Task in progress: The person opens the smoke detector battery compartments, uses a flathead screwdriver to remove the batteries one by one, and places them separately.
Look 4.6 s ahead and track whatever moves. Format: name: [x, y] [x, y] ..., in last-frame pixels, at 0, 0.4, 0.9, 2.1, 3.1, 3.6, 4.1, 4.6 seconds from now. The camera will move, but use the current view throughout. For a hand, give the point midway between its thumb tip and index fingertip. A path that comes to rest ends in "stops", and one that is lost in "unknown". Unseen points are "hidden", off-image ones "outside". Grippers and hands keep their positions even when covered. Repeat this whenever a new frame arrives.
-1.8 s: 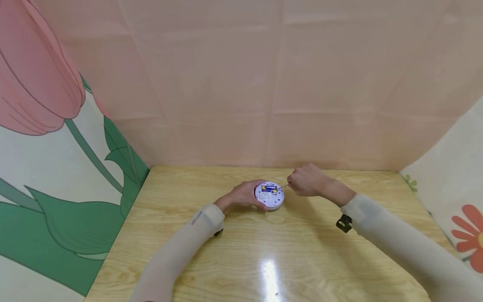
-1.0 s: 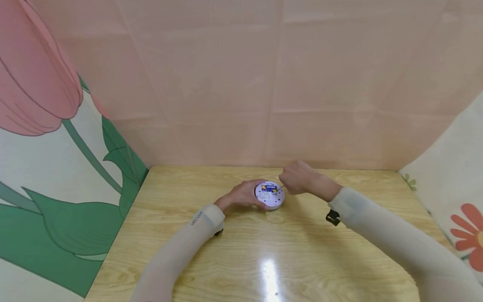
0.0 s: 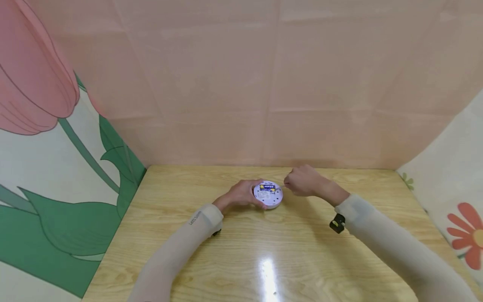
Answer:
yellow-handled flathead screwdriver: [284, 185] [286, 187] [287, 189] [290, 190] [291, 190] [292, 188] [298, 187] [303, 188]

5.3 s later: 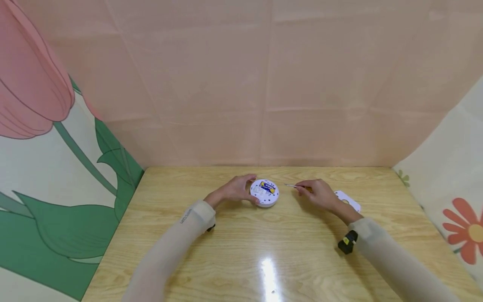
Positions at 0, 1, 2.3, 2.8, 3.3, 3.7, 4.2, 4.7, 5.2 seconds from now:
yellow-handled flathead screwdriver: [300, 186] [302, 185] [303, 178] [299, 179] [298, 180] [292, 181] [290, 185] [285, 189] [283, 191]
blue and yellow battery: [269, 185] [269, 186] [272, 191] [271, 192] [269, 193] stops

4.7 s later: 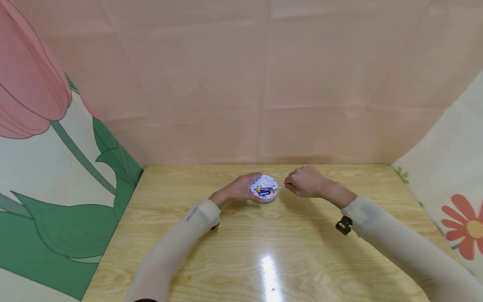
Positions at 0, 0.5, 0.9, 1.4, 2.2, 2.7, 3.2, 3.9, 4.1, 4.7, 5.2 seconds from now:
right hand: [300, 188] [298, 190] [298, 190] [296, 186] [298, 189] [294, 192] [294, 194] stops

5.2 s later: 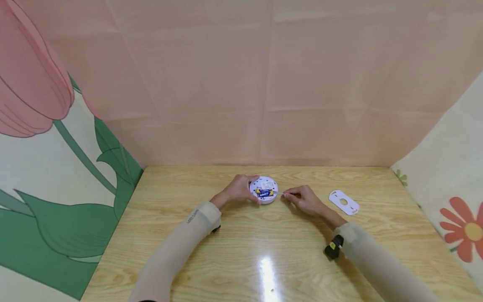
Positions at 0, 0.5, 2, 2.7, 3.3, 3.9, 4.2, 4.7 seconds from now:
yellow-handled flathead screwdriver: [288, 195] [289, 194] [302, 184] [306, 180] [308, 180] stops
right hand: [292, 196] [293, 196] [306, 186] [309, 183] [311, 182] [313, 180] [312, 181] [313, 175]

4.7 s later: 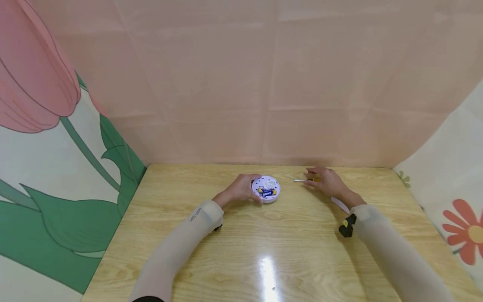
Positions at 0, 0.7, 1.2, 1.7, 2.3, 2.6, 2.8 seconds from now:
right hand: [315, 176] [302, 177] [291, 182] [283, 189] [279, 193] stops

